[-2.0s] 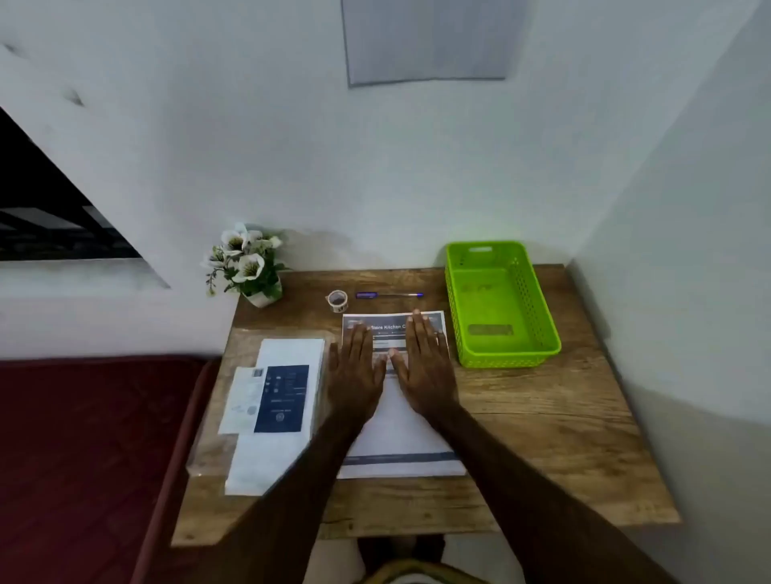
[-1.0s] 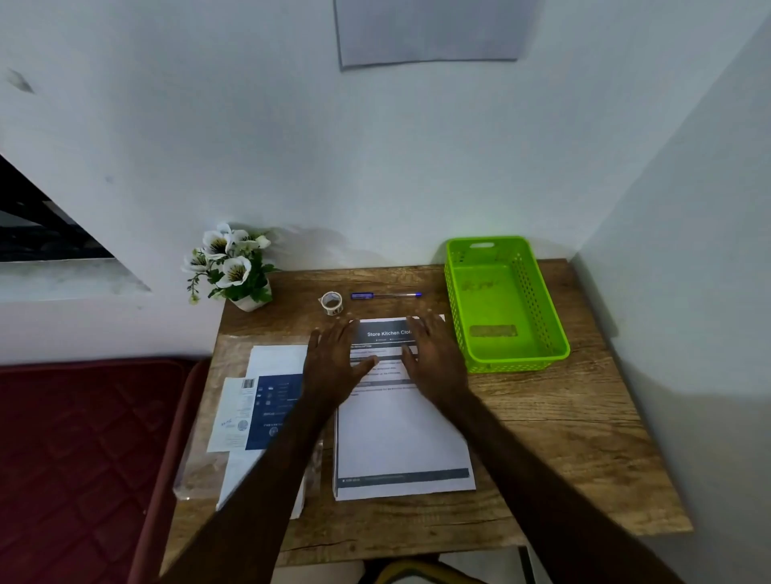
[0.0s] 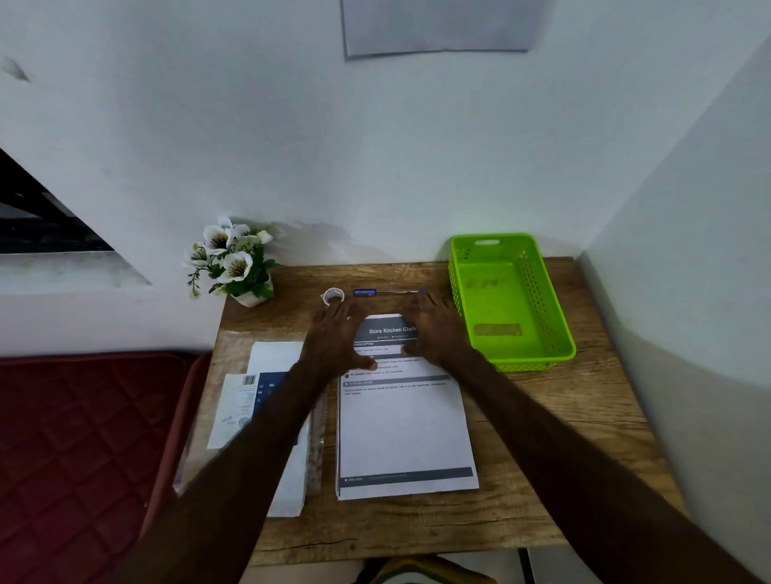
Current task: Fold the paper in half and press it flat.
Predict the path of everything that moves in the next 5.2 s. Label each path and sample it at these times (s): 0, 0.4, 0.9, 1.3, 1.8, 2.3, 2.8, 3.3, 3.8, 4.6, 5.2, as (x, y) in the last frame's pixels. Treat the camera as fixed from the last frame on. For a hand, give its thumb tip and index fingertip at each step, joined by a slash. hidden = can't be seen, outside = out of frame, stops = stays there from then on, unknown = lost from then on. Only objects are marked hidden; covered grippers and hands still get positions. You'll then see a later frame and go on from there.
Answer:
printed paper sheet: (404, 401) (402, 402) (402, 405) (402, 402) (401, 398) (401, 403) (397, 422) stops
left hand: (379, 364)/(367, 306) (381, 364)/(361, 308) (376, 375)/(359, 321) (366, 350)/(364, 323) (365, 348)/(364, 311) (359, 344)/(359, 323) (373, 375)/(371, 353) (383, 392)/(379, 367) (381, 393)/(379, 361) (389, 385)/(371, 343) (391, 389)/(378, 348)
right hand: (403, 350)/(404, 308) (404, 350)/(407, 311) (412, 333)/(415, 330) (418, 336)/(417, 340) (405, 312)/(400, 303) (404, 323)/(402, 319) (415, 375)/(412, 352) (410, 391)/(407, 366) (402, 389)/(413, 357) (408, 381)/(410, 344) (407, 387)/(407, 349)

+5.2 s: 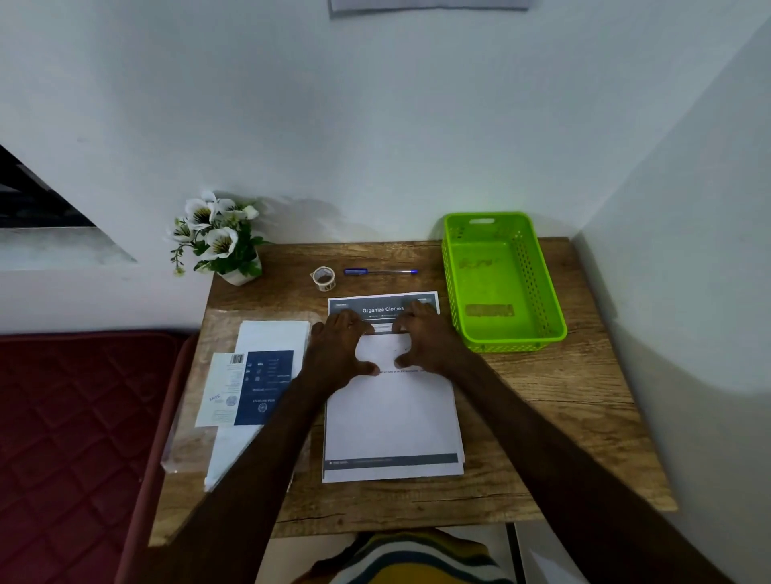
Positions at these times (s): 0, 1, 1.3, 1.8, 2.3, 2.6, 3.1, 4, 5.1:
printed paper sheet: (390, 405) (388, 411) (389, 414) (387, 415) (392, 415) (392, 413) (390, 411) (394, 417) (390, 423)
left hand: (380, 368)/(368, 327) (376, 380)/(372, 357) (383, 396)/(380, 369) (378, 402)/(375, 370) (376, 405)/(372, 369) (378, 402)/(369, 362) (384, 400)/(372, 356) (379, 412)/(372, 398) (381, 438)/(370, 398)
right hand: (397, 366)/(397, 329) (404, 367)/(401, 359) (406, 393)/(404, 370) (394, 399)/(390, 369) (409, 401)/(425, 362) (407, 400)/(423, 359) (399, 405)/(398, 358) (410, 404)/(407, 392) (399, 445)/(408, 398)

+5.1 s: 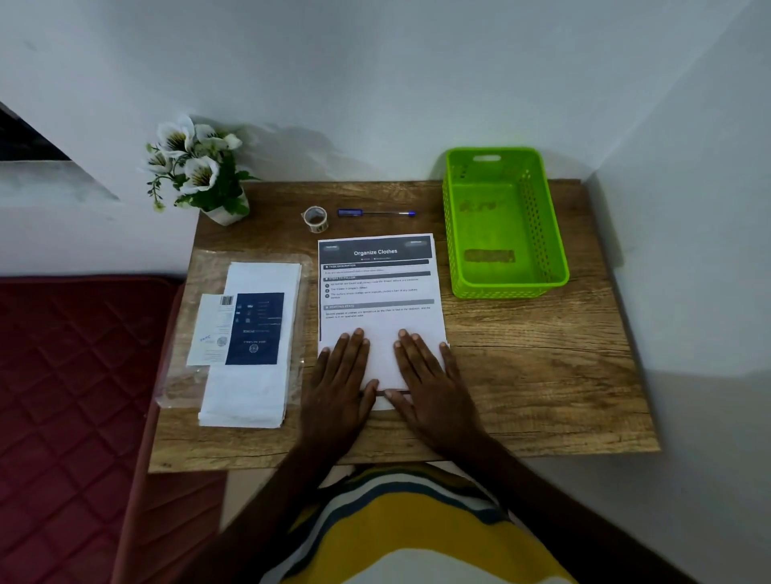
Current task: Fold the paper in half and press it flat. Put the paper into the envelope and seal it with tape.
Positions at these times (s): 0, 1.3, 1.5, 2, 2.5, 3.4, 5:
printed paper sheet: (382, 365) (385, 366) (377, 334) (370, 319) stops
left hand: (372, 380)/(362, 341) (370, 343)/(367, 331) (363, 309)/(362, 304) (327, 302)/(325, 290) (216, 322)/(212, 298) (214, 321)/(209, 303) (219, 266)/(241, 279)
right hand: (390, 386)/(401, 342) (398, 373)/(408, 329) (390, 345)/(394, 311) (385, 340)/(383, 306) (306, 395)/(308, 377) (266, 414)/(274, 410) (294, 286)/(290, 272)

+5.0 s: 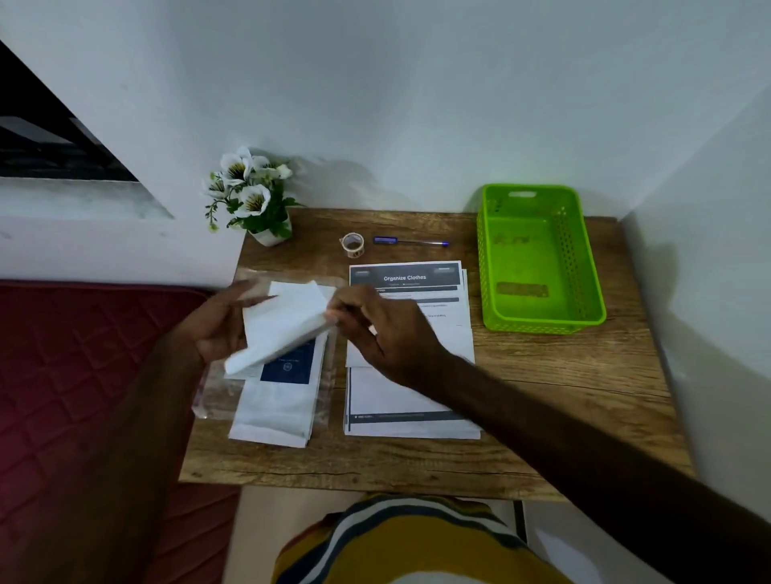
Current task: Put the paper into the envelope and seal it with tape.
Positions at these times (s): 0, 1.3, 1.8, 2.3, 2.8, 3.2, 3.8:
printed paper sheet: (443, 340) (443, 340) (428, 337) (430, 339) (433, 336) (444, 323) (460, 333)
white envelope: (284, 324) (318, 330) (321, 329) (318, 330) stops
left hand: (263, 284)/(280, 298) (378, 382)/(362, 343) (380, 382)/(365, 342) (378, 382)/(364, 342) (378, 381)/(364, 342) (376, 370)/(363, 343) (370, 372)/(359, 361)
right hand: (339, 309)/(336, 296) (404, 332)/(411, 332) (440, 357)/(474, 320) (435, 359)/(463, 328) (448, 349)/(457, 348) (472, 341)/(464, 349) (491, 345)/(486, 355)

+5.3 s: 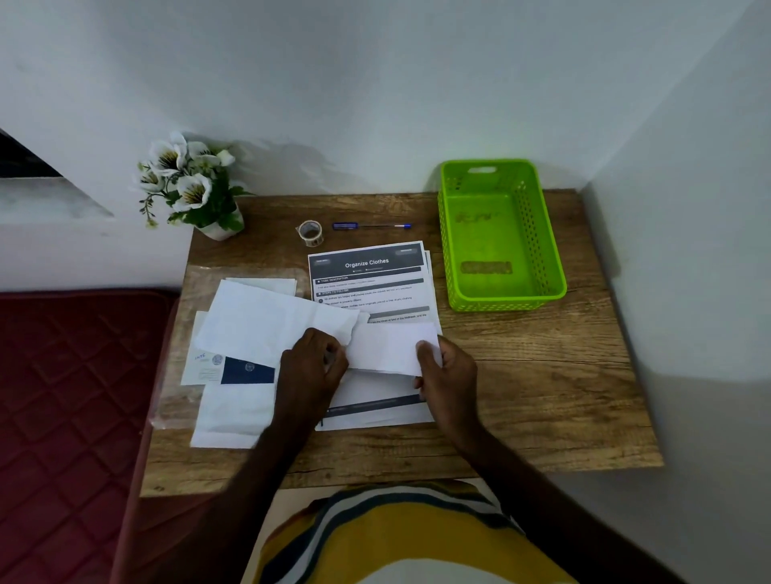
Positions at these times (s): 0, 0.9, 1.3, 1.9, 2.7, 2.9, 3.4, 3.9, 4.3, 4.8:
left hand: (339, 352)/(336, 356) (348, 352)/(344, 353) (347, 350)/(343, 352) (346, 349)/(345, 332) (359, 363)/(359, 348) (357, 367)/(360, 355) (361, 371)/(364, 355) (360, 374)/(362, 354) (362, 381)/(362, 354) (362, 337)/(355, 315)
right hand: (424, 343)/(416, 352) (388, 344)/(386, 349) (365, 334)/(363, 339) (397, 339)/(392, 335) (368, 338)/(367, 330) (374, 319)/(384, 328) (369, 297)/(392, 312) (367, 319)/(393, 322) (377, 294)/(389, 321) (368, 327)/(390, 342)

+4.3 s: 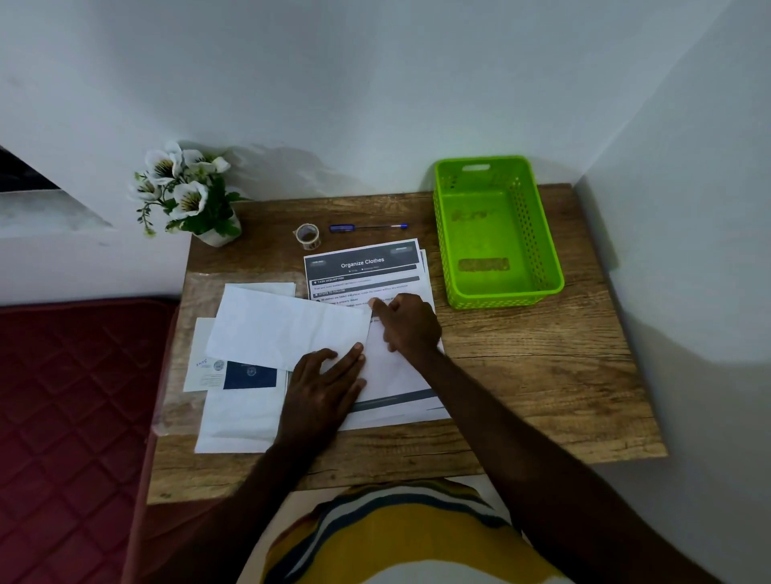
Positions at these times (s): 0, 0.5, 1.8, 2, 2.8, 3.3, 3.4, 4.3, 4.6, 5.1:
white envelope: (288, 331) (287, 332) (294, 323) (295, 324) (293, 316) (337, 330) (343, 336) (371, 355) stops
small tape roll: (307, 236) (307, 236) (307, 236) (307, 236) (307, 236) (307, 236) (307, 236) (307, 236) (306, 234) (332, 252)
left hand: (359, 383)/(359, 356) (358, 338)/(351, 317) (367, 288)/(365, 288) (367, 288)/(365, 288) (364, 272)/(360, 275) (341, 249)/(332, 246) (333, 262)/(329, 267) (316, 258)/(305, 262) (316, 247)/(304, 238) (333, 262)/(325, 256)
right hand: (372, 295)/(386, 322) (365, 329)/(386, 343) (361, 313)/(358, 327) (362, 316)/(358, 325) (357, 332)/(348, 344) (402, 276)/(395, 289) (401, 272)/(392, 287) (395, 276)/(393, 274) stops

